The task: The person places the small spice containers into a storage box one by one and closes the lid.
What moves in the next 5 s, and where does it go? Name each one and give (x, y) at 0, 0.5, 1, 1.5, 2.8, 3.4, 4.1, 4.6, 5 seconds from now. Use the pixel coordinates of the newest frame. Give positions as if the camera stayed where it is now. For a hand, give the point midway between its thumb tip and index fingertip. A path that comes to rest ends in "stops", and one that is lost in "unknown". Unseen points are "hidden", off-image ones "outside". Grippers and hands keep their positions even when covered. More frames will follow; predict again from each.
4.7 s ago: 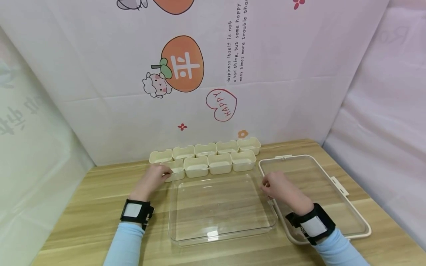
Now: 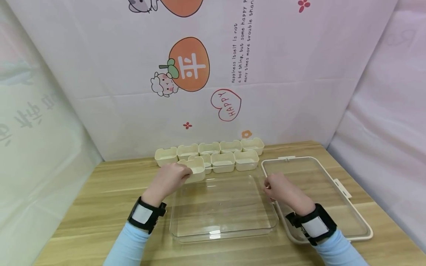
small cream spice container: (193, 170) (194, 173) (195, 179) (195, 183) (194, 182) stops
left hand: (189, 176) (191, 178) (191, 181) (190, 183) (189, 186) (188, 186) (190, 187) (192, 182) (194, 170)

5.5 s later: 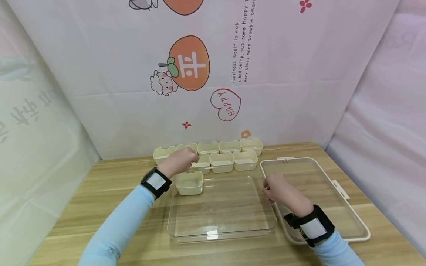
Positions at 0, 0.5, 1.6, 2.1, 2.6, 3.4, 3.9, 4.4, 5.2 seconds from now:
small cream spice container: (200, 164) (200, 164) (202, 163) (202, 164) (202, 162) (203, 156) (206, 156) (212, 162) (218, 167)
left hand: (194, 164) (192, 163) (194, 164) (195, 164) (197, 163) (197, 161) (198, 162) (203, 166) (210, 175)

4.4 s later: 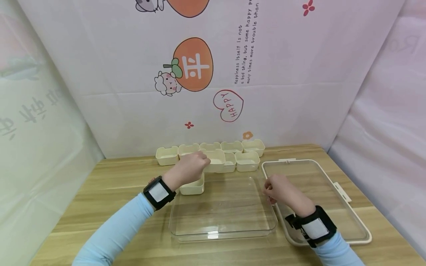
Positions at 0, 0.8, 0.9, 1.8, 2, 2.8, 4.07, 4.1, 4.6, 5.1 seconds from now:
small cream spice container: (214, 162) (220, 167) (220, 168) (225, 174) (225, 174) (224, 177) (221, 180) stops
left hand: (205, 166) (212, 175) (213, 176) (218, 179) (218, 180) (217, 183) stops

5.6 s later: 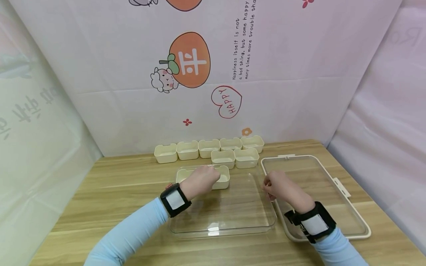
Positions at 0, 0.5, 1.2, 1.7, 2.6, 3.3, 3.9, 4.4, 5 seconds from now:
left hand: (214, 180) (215, 181) (218, 175) (223, 163) (216, 157) stops

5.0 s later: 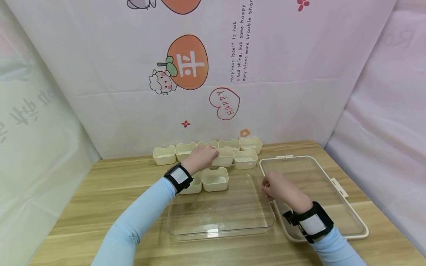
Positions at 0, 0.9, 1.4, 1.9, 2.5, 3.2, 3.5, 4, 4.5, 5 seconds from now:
small cream spice container: (224, 157) (230, 154) (236, 157) (240, 160) (242, 163) (245, 169) (245, 171) (246, 173) stops
left hand: (216, 158) (222, 161) (226, 160) (230, 163) (231, 167) (233, 174) (236, 177) stops

